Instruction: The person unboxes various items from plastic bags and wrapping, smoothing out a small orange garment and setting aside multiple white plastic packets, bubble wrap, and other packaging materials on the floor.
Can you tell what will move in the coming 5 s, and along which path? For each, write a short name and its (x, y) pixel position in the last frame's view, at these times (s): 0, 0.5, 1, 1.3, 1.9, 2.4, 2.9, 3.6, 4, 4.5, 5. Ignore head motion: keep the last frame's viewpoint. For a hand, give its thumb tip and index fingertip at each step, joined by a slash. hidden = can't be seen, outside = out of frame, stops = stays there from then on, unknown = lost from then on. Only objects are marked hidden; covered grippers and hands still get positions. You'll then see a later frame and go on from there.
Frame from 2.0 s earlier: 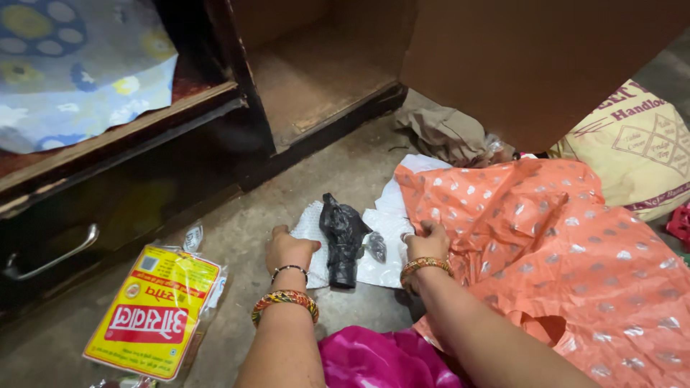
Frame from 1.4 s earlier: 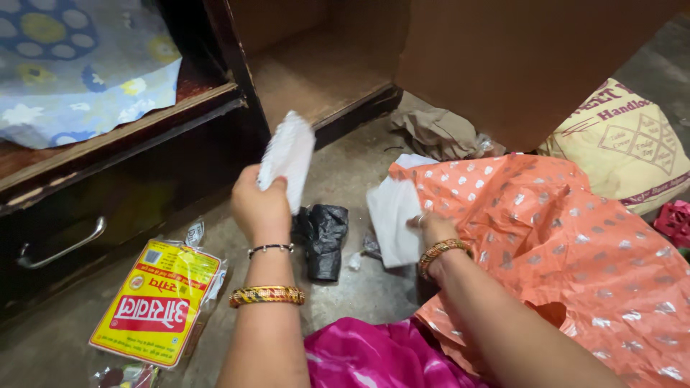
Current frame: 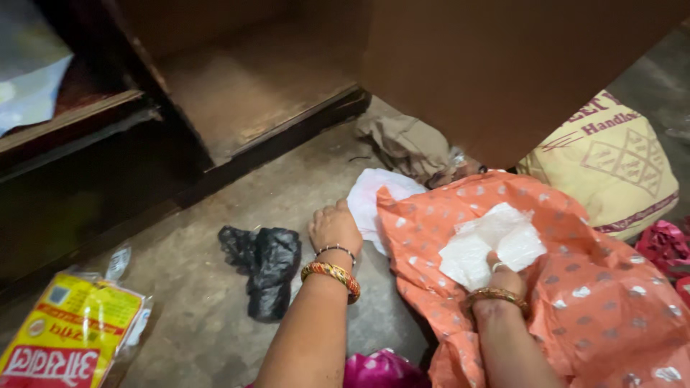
white plastic bag with pink print: (375, 199) (284, 8) (275, 262) (225, 272) (253, 242) (334, 255) (333, 266) outside (81, 342) stops
white bubble wrap piece: (477, 254) (467, 234) (414, 254) (427, 248) (381, 295) (381, 295) (381, 295) (381, 295) (394, 268) (360, 236) (391, 254)
white bubble wrap piece: (509, 237) (501, 220) (430, 239) (440, 233) (451, 262) hidden hidden (440, 249) (434, 246) (425, 246) (412, 243)
left hand: (349, 222)/(344, 205) (183, 48)/(161, 37) (243, 241)/(241, 234) (112, 240)/(138, 217) (134, 220)/(159, 165) (253, 230)/(271, 216) (250, 240)/(236, 198) (176, 227)/(154, 214) (393, 313)/(386, 251) (362, 238)/(358, 222) (386, 243)/(368, 206)
right hand: (491, 253)/(501, 251) (487, 236)/(484, 234) (431, 245)/(428, 229) (434, 245)/(461, 221) (351, 250)/(347, 228) (437, 183)/(408, 177) (373, 248)/(362, 220) (459, 239)/(489, 221) (445, 250)/(454, 233) (459, 238)/(446, 242) (451, 226)/(416, 216)

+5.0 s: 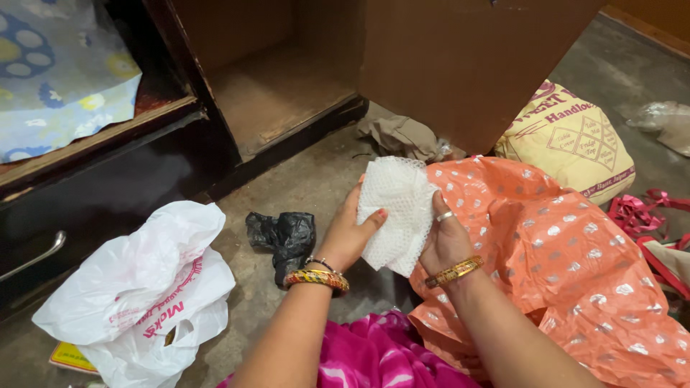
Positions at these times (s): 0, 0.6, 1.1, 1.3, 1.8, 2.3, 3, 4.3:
orange plastic bag with silver hearts: (530, 259) (530, 259) (530, 259) (517, 281) (513, 261) (578, 289) (595, 297) (570, 285)
white bubble wrap piece: (390, 213) (430, 216) (434, 212) (493, 181) outside (614, 331) hidden hidden
white bubble wrap piece: (408, 216) (454, 194) (453, 192) (504, 155) (657, 219) (556, 280) hidden hidden
left hand: (386, 210)/(370, 183) (283, 198)/(267, 190) (376, 231)/(375, 214) (418, 259)/(422, 238) (462, 238)/(460, 228) (582, 269)/(583, 249) (621, 250)/(610, 229) (545, 230)/(538, 209)
right hand: (438, 195)/(409, 191) (441, 206)/(436, 202) (448, 203)/(442, 197) (503, 175)/(498, 161) outside/(662, 208) (585, 293)/(566, 281) (492, 214)/(503, 201) (505, 292)/(473, 266)

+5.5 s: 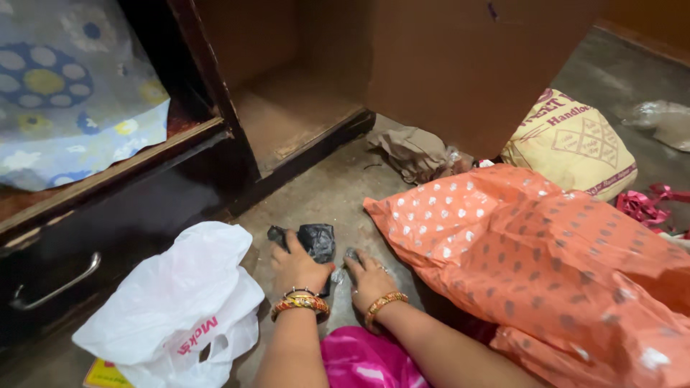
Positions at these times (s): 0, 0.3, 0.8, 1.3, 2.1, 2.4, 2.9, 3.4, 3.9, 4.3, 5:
orange plastic bag with silver hearts: (544, 264) (544, 264) (544, 264) (544, 264) (544, 264) (544, 264) (572, 304) (605, 288) (618, 303) (596, 268) (535, 294)
black plastic-wrapped roll: (313, 246) (316, 251) (317, 241) (358, 211) (565, 247) (660, 172) outside (488, 285) hidden hidden hidden
small grey plastic packet: (351, 255) (354, 274) (366, 281) (386, 237) hidden hidden hidden hidden hidden hidden hidden
left hand: (334, 268)/(290, 231) (315, 251)/(260, 244) (337, 268)/(319, 242) (352, 235)/(334, 203) (530, 231)/(465, 143) (673, 259)/(518, 201) (585, 226)/(567, 211) (578, 253)/(568, 241) (610, 285)/(615, 272) (598, 292)/(612, 271) (487, 260)/(484, 233)
right hand: (356, 289)/(348, 258) (363, 286)/(353, 267) (366, 267)/(366, 254) (391, 218)/(380, 206) (631, 247)/(538, 202) outside/(672, 147) outside (496, 297)/(490, 257) (443, 257)/(439, 226) (444, 256)/(439, 232) outside

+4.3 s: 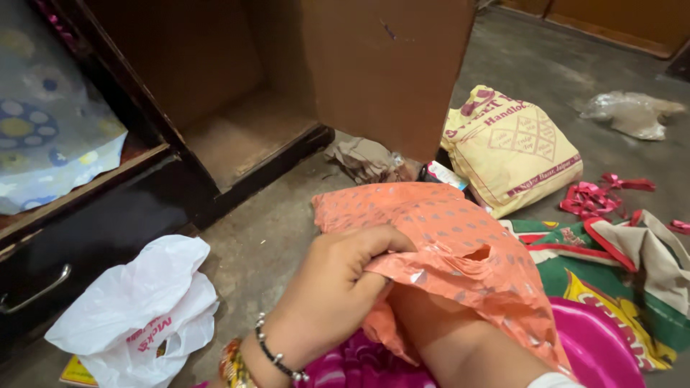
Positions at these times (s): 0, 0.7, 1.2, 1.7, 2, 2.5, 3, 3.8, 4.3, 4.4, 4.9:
orange plastic bag with silver hearts: (442, 253) (430, 283) (433, 280) (413, 261) (396, 254) (399, 262) (399, 263) (386, 253) (377, 240) (375, 240) (381, 249)
green tote bag with red trim: (615, 280) (615, 280) (615, 280) (615, 280) (615, 280) (615, 280) (615, 280) (621, 285) (600, 287) stops
left hand: (388, 267)/(404, 250) (373, 253)/(377, 230) (294, 277)/(324, 246) (341, 299)/(345, 286) (325, 315)/(320, 302) (345, 265)/(319, 238) (326, 256)/(321, 257) (300, 257)/(299, 263) (367, 306)/(379, 282) (369, 293)/(374, 264) (361, 257)/(357, 231)
right hand: (385, 257)/(382, 235) outside (511, 259)/(484, 213) (475, 271)/(467, 248) (471, 279)/(474, 269) (444, 239)/(449, 217) (445, 247)/(448, 243) (504, 213)/(505, 216) (410, 282)/(389, 264) (409, 276)/(391, 252) (416, 256)/(406, 224)

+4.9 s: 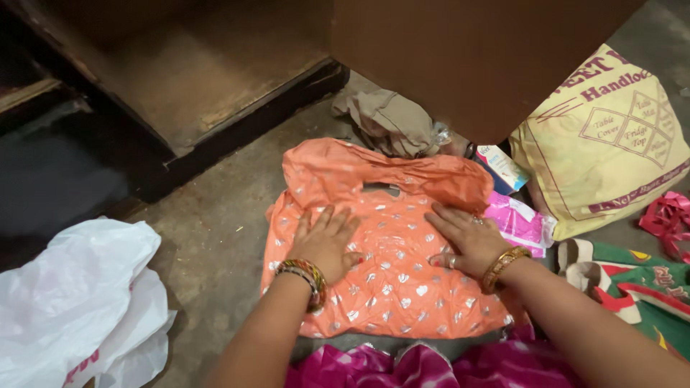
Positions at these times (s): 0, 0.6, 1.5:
orange plastic bag with silver hearts: (388, 248) (404, 271) (394, 310)
left hand: (359, 256)/(357, 218) (357, 243)/(361, 230) (304, 360)/(316, 295)
right hand: (434, 261)/(425, 213) (444, 277)/(439, 222) (484, 327)/(464, 273)

